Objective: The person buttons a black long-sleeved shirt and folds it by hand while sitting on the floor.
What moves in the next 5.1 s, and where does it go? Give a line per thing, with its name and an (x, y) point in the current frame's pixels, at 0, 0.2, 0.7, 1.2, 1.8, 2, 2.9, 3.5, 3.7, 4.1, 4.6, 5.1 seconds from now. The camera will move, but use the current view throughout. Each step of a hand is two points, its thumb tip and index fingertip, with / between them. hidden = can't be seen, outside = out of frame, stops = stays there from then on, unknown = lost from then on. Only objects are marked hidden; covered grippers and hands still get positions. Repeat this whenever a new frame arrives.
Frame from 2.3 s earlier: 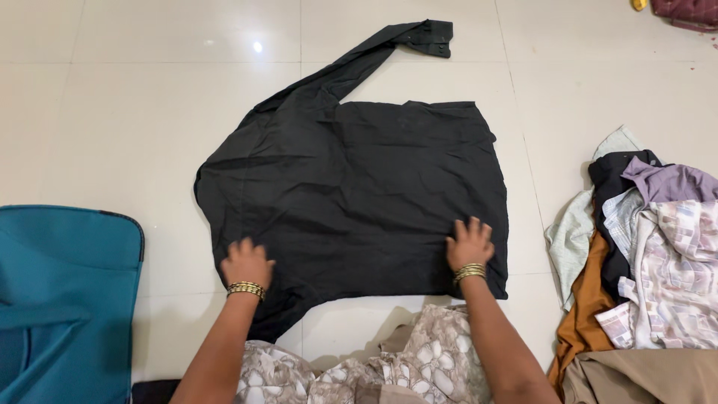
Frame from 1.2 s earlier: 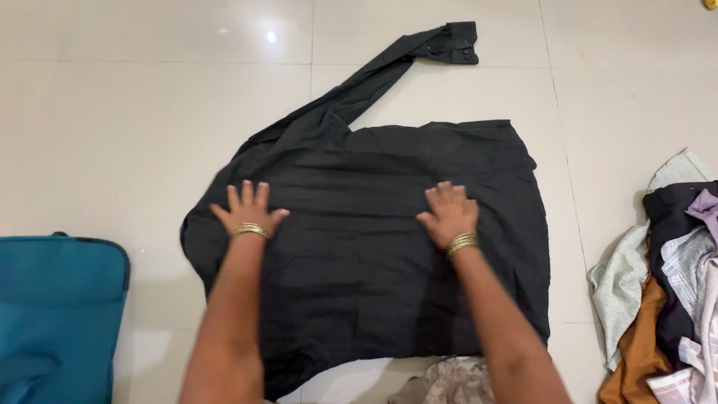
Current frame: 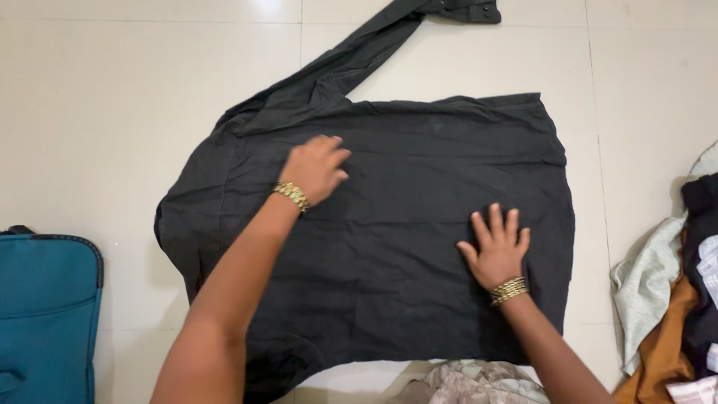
black long-sleeved shirt: (376, 230) (375, 230) (374, 231) (380, 219) (392, 224) (395, 233) (380, 220) (396, 229) (381, 207) (388, 214) (382, 229) (393, 224)
left hand: (336, 175)/(336, 150) (325, 174)/(306, 139) (341, 317)/(330, 278) (312, 327)/(305, 310) (297, 354)/(291, 326) (305, 350)/(285, 330) (372, 294)/(354, 263) (291, 262)/(251, 246) (358, 251)/(342, 220) (293, 234)/(269, 207) (280, 267)/(251, 241) (299, 307)/(267, 279)
right hand: (464, 240)/(480, 211) (468, 244)/(485, 217) (411, 300)/(422, 263) (470, 317)/(470, 286) (496, 314)/(491, 302) (501, 323)/(497, 309) (376, 307)/(381, 274) (484, 255)/(518, 246) (359, 249)/(362, 221) (458, 220)/(481, 194) (478, 274)/(504, 253) (494, 303)/(523, 280)

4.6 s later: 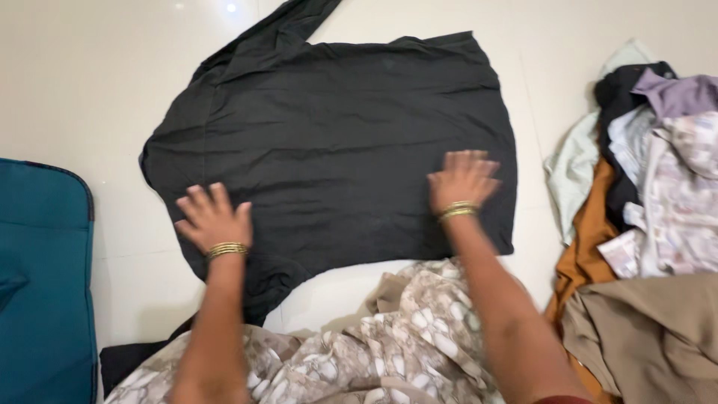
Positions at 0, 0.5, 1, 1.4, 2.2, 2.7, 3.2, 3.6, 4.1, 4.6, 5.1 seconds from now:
black long-sleeved shirt: (337, 155) (345, 148) (338, 148) (357, 161) (338, 159) (334, 161) (335, 162) (347, 164) (349, 169) (338, 166) (316, 163)
left hand: (248, 206)/(216, 186) (274, 241)/(240, 222) (310, 265)/(302, 259) (285, 271)/(281, 266) (265, 249)/(245, 238) (277, 231)/(246, 214) (211, 172)/(187, 170) (171, 111)/(168, 110) (190, 99)/(189, 97) (191, 95)/(172, 80) (261, 146)/(244, 117)
right hand: (432, 182)/(453, 159) (451, 205)/(474, 182) (434, 224)/(435, 219) (481, 214)/(495, 198) (440, 209)/(458, 181) (369, 204)/(375, 178) (375, 208)/(381, 183) (376, 213)/(381, 187) (374, 213)/(379, 187) (375, 215)/(379, 189) (355, 199)/(364, 184)

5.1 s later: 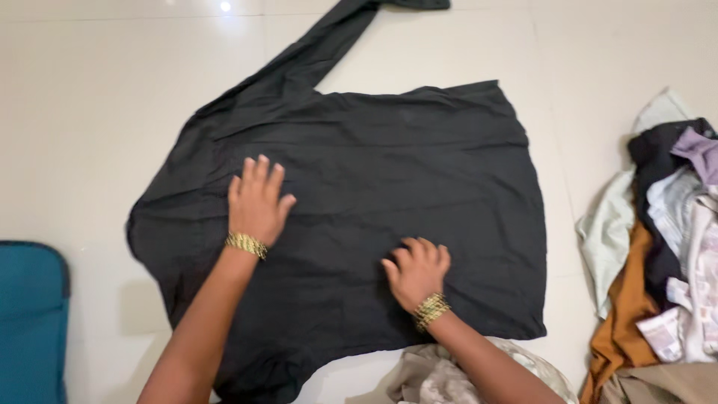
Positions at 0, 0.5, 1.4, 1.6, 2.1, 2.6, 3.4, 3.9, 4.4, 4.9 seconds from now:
black long-sleeved shirt: (348, 221) (344, 216) (356, 219) (357, 216) (360, 222) (357, 220) (355, 211) (366, 232) (367, 216) (367, 198)
left hand: (293, 196)/(280, 166) (264, 185)/(239, 155) (270, 311)/(238, 285) (276, 318)/(258, 301) (222, 385)/(195, 339) (243, 383)/(214, 366) (219, 323)/(219, 309) outside/(228, 357) (180, 330)/(194, 310) (194, 225)/(198, 228)
right hand: (385, 264)/(395, 248) (442, 185)/(459, 159) (459, 278)/(484, 252) (464, 274)/(473, 257) (493, 291)/(518, 282) (499, 301)/(533, 298) (518, 282)/(528, 291) (558, 301)/(566, 298) (557, 268)/(568, 260) (552, 238)/(551, 228)

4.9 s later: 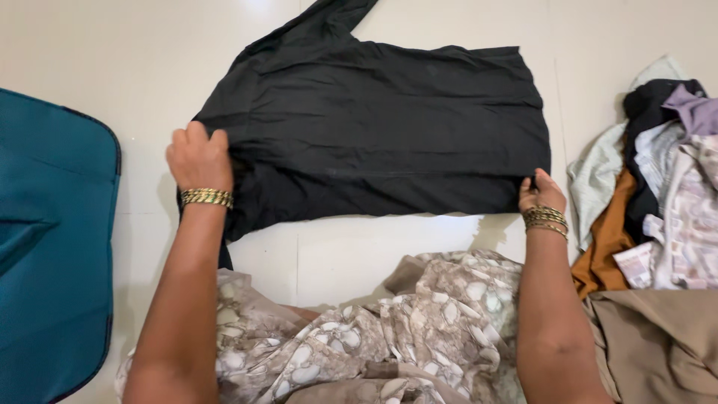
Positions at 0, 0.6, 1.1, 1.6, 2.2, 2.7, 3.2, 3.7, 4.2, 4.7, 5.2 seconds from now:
black long-sleeved shirt: (370, 129) (369, 126) (357, 129) (359, 128) (359, 132) (357, 124) (369, 126) (371, 145) (365, 147) (376, 148) (368, 148)
left hand: (217, 140)/(220, 142) (268, 165)/(250, 131) (261, 178)/(247, 163) (245, 158)/(240, 151) (232, 166)/(222, 147) (223, 224)/(213, 192) (232, 197)/(228, 194) (227, 224)/(214, 230) (271, 167)/(257, 181) (271, 155)/(264, 148) (333, 190)/(334, 185)
right hand: (541, 175)/(541, 167) (521, 165)/(528, 154) (508, 167)/(513, 163) (522, 155)/(524, 161) (546, 161)/(556, 153) (559, 198)/(555, 199) (529, 186)/(527, 197) (533, 205)/(535, 212) (528, 165)/(528, 168) (542, 160)/(543, 163) (435, 174)/(432, 162)

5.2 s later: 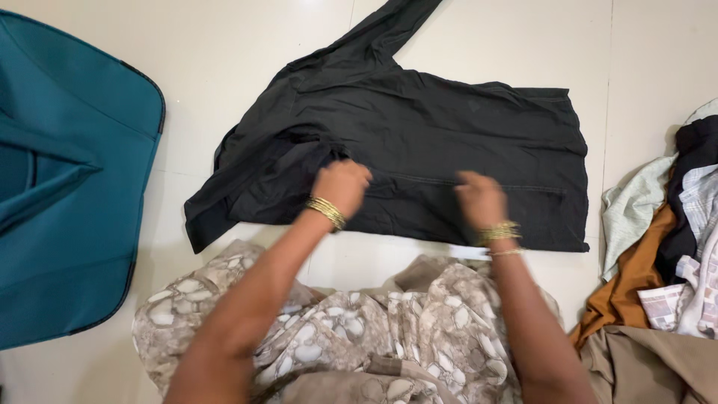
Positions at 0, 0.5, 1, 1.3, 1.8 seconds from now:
left hand: (362, 185)/(364, 181) (290, 205)/(268, 174) (278, 209)/(268, 191) (211, 197)/(203, 189) (253, 182)/(251, 173)
right hand: (463, 189)/(463, 178) (435, 197)/(453, 172) (392, 272)/(393, 227) (398, 273)/(397, 226) (410, 283)/(400, 230)

